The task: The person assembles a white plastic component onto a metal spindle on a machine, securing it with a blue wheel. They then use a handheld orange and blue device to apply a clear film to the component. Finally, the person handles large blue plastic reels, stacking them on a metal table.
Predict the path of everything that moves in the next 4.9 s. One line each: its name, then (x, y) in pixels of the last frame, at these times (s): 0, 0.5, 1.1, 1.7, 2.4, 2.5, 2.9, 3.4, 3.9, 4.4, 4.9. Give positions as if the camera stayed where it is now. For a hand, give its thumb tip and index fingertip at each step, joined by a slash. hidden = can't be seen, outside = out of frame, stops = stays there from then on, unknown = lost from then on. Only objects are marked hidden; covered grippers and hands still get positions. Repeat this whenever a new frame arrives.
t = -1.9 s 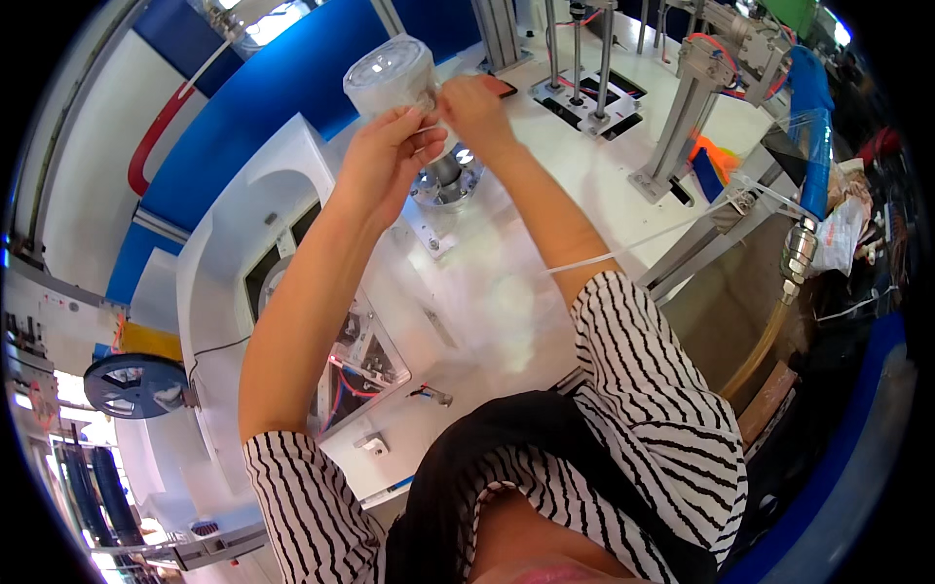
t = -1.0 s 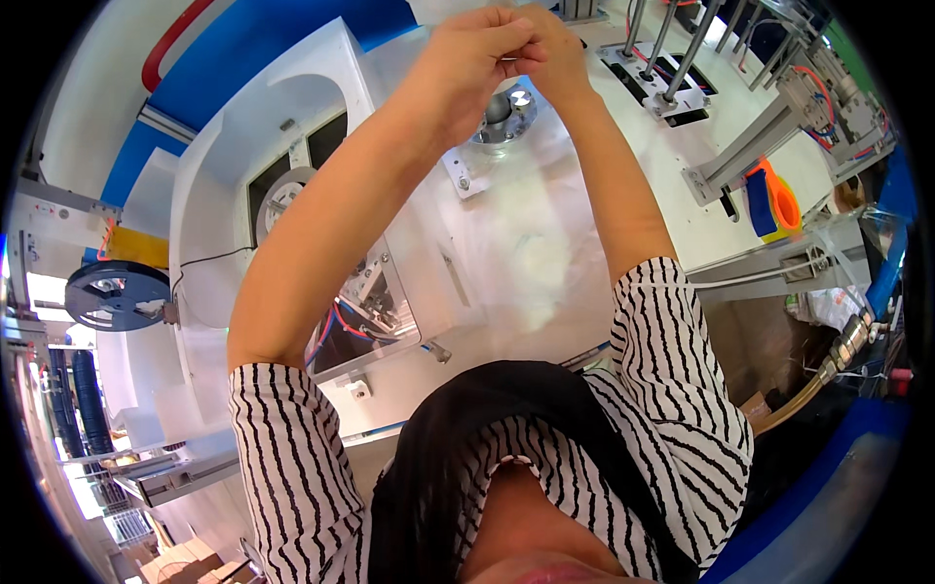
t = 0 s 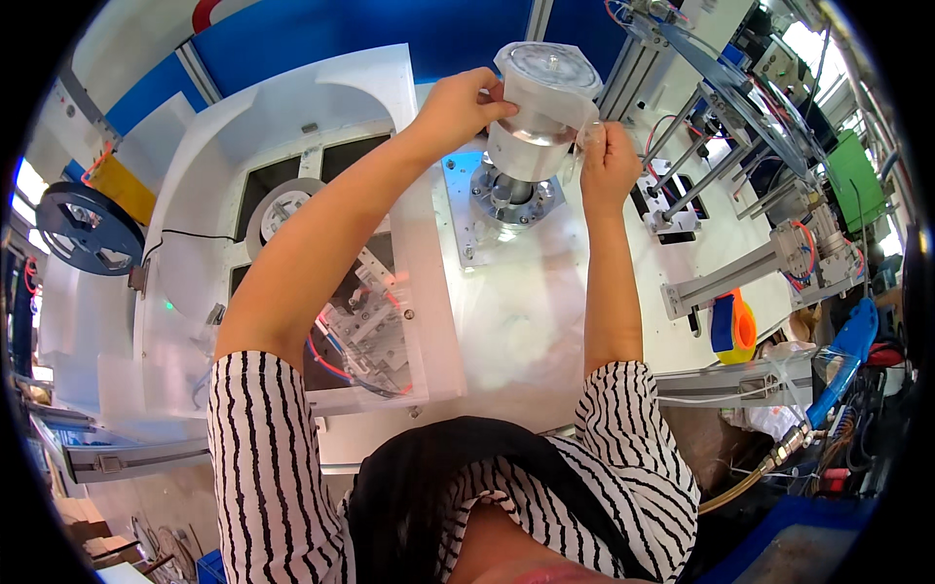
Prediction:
left hand: (512, 109)/(501, 95) (521, 115)/(506, 104) (515, 108)/(504, 90) (529, 115)/(505, 105) (501, 91)/(506, 83) (501, 84)/(512, 82) (515, 73)/(527, 73) (543, 63)/(553, 77) (549, 65)/(553, 76) (529, 70)/(535, 71) (505, 87)/(513, 79)
right hand: (592, 125)/(591, 122) (559, 130)/(579, 115) (582, 119)/(583, 112) (583, 102)/(592, 100) (582, 92)/(577, 81) (586, 90)/(579, 77) (582, 82)/(581, 73) (587, 81)/(585, 75) (580, 76)/(581, 65) (570, 84)/(567, 68) (564, 80)/(562, 60)

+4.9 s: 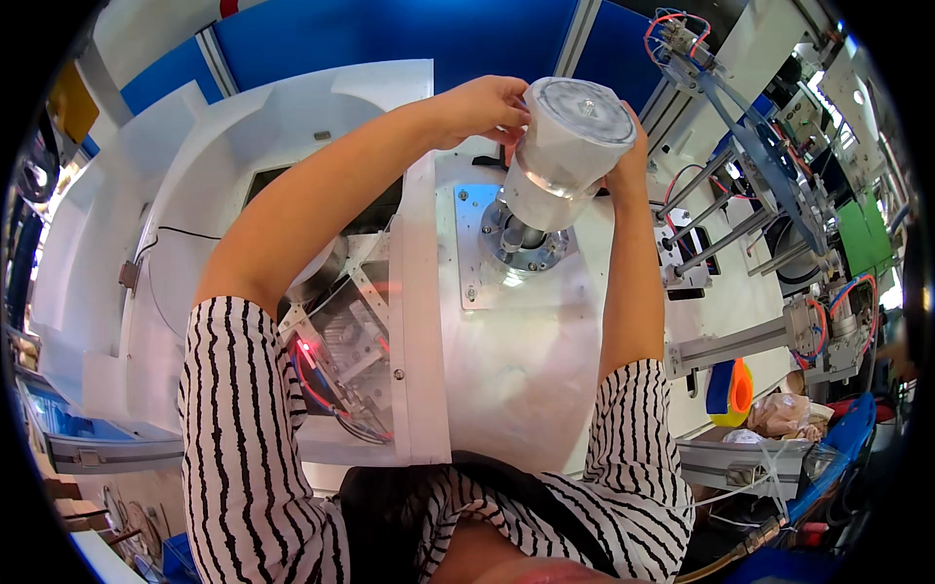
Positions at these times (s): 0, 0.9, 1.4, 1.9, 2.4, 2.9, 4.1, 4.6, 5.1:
left hand: (533, 122)/(542, 114) (525, 150)/(526, 145) (533, 135)/(525, 155) (528, 148)/(518, 161) (526, 141)/(522, 158) (531, 137)/(524, 154) (556, 146)/(550, 159) (544, 136)/(541, 143) (492, 91)/(487, 107)
right hand: (595, 121)/(596, 99) (582, 113)/(576, 97) (577, 114)/(574, 96) (568, 112)/(567, 93) (556, 118)/(558, 95) (539, 126)/(543, 99) (609, 273)/(599, 262) (590, 296)/(581, 287) (586, 297)/(577, 288)

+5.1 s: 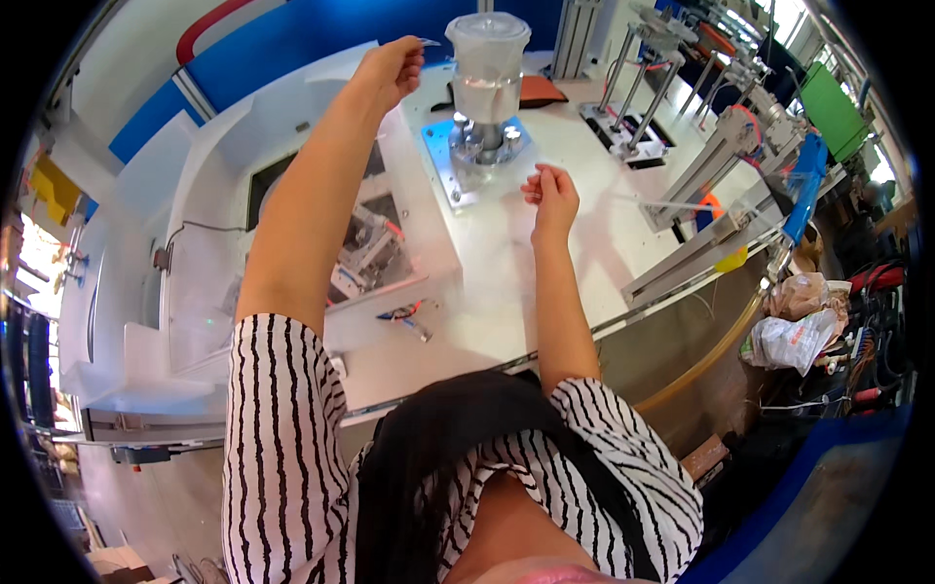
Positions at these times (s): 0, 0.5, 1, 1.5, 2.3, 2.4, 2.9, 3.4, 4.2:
orange and blue tape dispenser: (710, 216) (710, 216) (710, 216) (710, 216) (710, 216) (726, 238) (711, 219) (682, 453) (546, 528)
translucent plastic film wrap: (486, 51) (485, 49) (486, 50) hidden hidden hidden (463, 49) hidden hidden
left hand: (418, 41)/(418, 52) (469, 56)/(473, 64) (442, 55)/(437, 66) (486, 147)/(476, 142) (514, 408)/(526, 379) (542, 333)/(546, 311) (522, 225)/(510, 203) (660, 479)/(664, 436) (494, 511)/(498, 512)
right hand: (546, 171)/(537, 167) (551, 189)/(540, 185) (533, 182)/(522, 178) (521, 199)/(510, 194) (763, 307)/(767, 299) (746, 245)/(759, 242) (713, 239)/(725, 239) (718, 486)/(692, 455) (597, 559)/(551, 519)

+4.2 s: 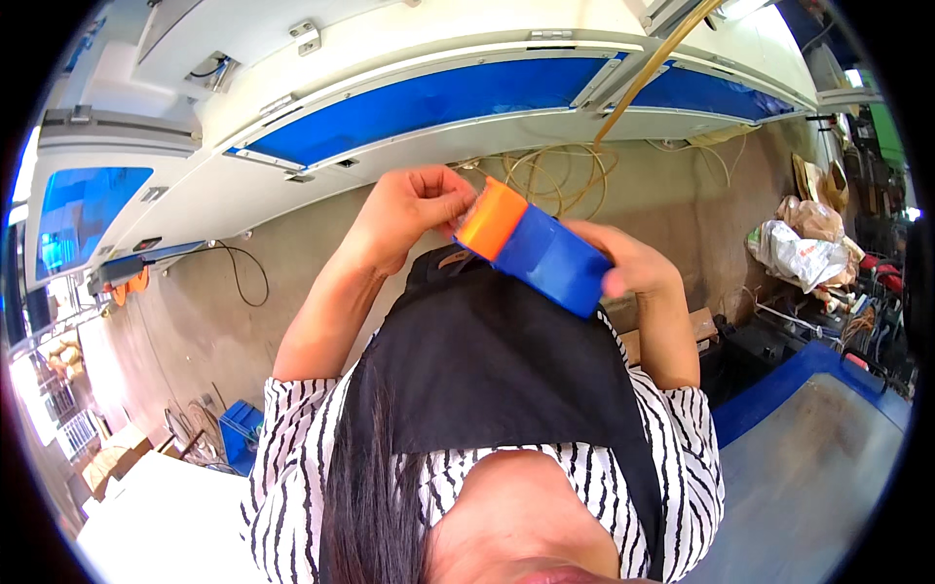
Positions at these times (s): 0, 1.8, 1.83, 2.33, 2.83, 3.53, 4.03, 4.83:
orange and blue tape dispenser: (533, 248) (550, 242) (550, 242) (551, 244) (563, 213) (567, 242) (563, 249) (567, 215)
strip of clear tape: hidden (477, 130) (476, 133) (370, 115) (351, 117) (435, 130) (432, 133) (387, 114)
strip of clear tape: hidden hidden hidden hidden (462, 120) (518, 177) (499, 182) (475, 125)
left hand: (465, 191)/(471, 198) (502, 204)/(470, 154) (503, 206)/(469, 153) (440, 193)/(375, 125) (456, 170)/(353, 126) (508, 202)/(443, 149) (492, 211)/(424, 154) (482, 196)/(388, 131)
right hand: (607, 289)/(542, 236) (571, 290)/(568, 241) (570, 289)/(568, 241) (573, 288)/(576, 242) (577, 247)/(587, 215) (593, 286)/(583, 240) (593, 295)/(587, 240) (566, 244)/(590, 222)

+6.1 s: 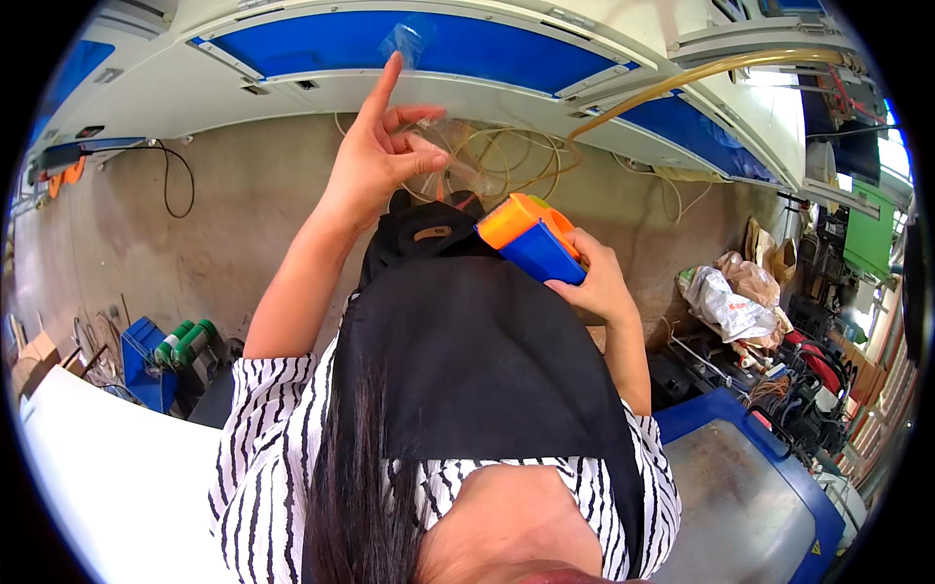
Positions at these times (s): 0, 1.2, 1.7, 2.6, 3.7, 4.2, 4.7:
orange and blue tape dispenser: (532, 239) (551, 234) (565, 237) (571, 234) (563, 246) (553, 248) (525, 256)
strip of clear tape: (405, 42) (392, 42) (436, 52) (401, 53) (481, 50) (481, 55) (349, 112)
strip of clear tape: (453, 128) (425, 83) (433, 78) (456, 63) (495, 104) (503, 107) (377, 129)
strip of clear tape: hidden hidden hidden (506, 128) (534, 165) (522, 156) (413, 147)
left hand: (442, 159)/(397, 63) (473, 160)/(391, 69) (478, 165)/(426, 74) (454, 189)/(410, 56) (529, 197)/(474, 67) (511, 199)/(463, 72) (390, 176)/(365, 110)
right hand: (547, 282)/(560, 243) (570, 284)/(564, 231) (589, 290)/(576, 228) (592, 289)/(574, 208) (585, 290)/(568, 236) (581, 296)/(566, 243) (542, 310)/(555, 250)

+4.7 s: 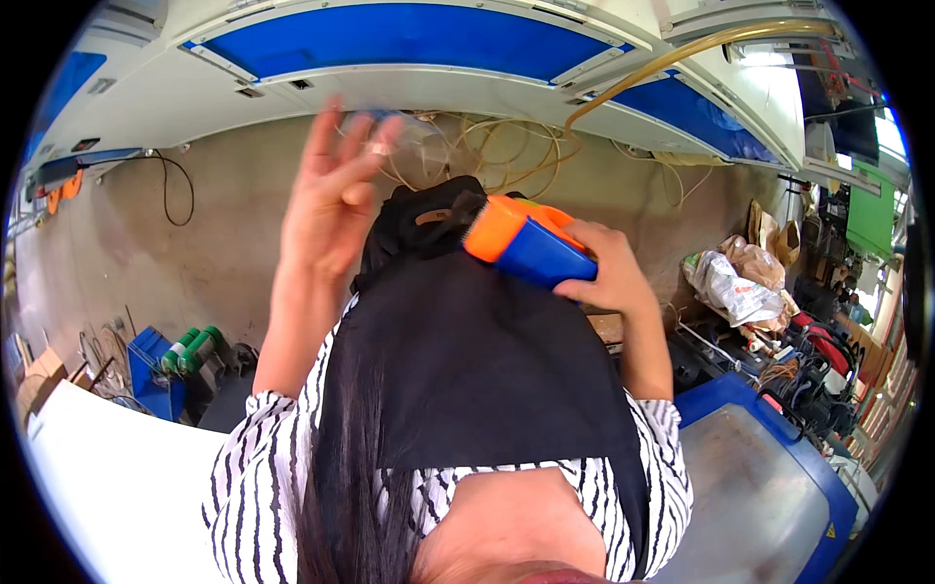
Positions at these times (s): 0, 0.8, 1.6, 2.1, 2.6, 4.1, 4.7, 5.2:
orange and blue tape dispenser: (529, 242) (493, 232) (484, 231) (486, 214) (712, 184) (767, 64) stops
strip of clear tape: (342, 105) (428, 99) (345, 109) (390, 108) (322, 65) hidden hidden hidden
strip of clear tape: (371, 120) (441, 127) (353, 124) (383, 124) (388, 74) hidden hidden hidden
strip of clear tape: (409, 136) (472, 153) (387, 153) (421, 156) hidden hidden hidden hidden
left hand: (387, 165)/(359, 103) (440, 206)/(418, 109) (384, 180)/(352, 118) (425, 192)/(389, 112) (427, 152)/(314, 70) unknown
right hand: (549, 296)/(559, 235) (525, 286)/(531, 234) (514, 279)/(526, 225) (482, 260)/(516, 229) (705, 180)/(712, 195) unknown

